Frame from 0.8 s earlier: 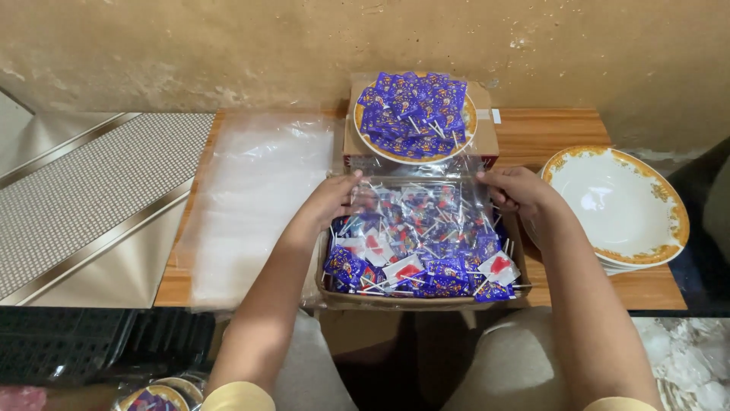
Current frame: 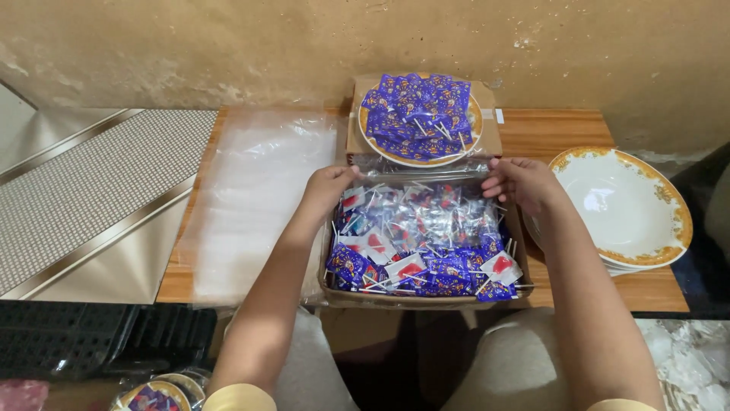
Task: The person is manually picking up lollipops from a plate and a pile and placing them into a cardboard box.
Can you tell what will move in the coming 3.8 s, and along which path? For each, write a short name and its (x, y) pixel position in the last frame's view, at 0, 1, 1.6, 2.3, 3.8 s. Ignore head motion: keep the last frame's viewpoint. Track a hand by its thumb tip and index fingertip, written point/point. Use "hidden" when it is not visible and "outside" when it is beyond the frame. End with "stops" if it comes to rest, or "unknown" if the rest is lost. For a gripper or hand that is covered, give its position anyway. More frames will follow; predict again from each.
gold-rimmed plate of purple lollipops: (420, 119) (420, 119) (420, 119) (422, 122) (408, 154)
clear plastic bag: (422, 188) (423, 183) (414, 175) (416, 167) (411, 164)
left hand: (366, 168)/(364, 173) (359, 171)/(367, 176) (367, 168)/(368, 169) (351, 167)/(367, 175) (343, 163)/(339, 143)
right hand: (491, 163)/(492, 171) (494, 158)/(496, 166) (459, 161)/(454, 165) (441, 160)/(451, 163) (497, 155)/(454, 154)

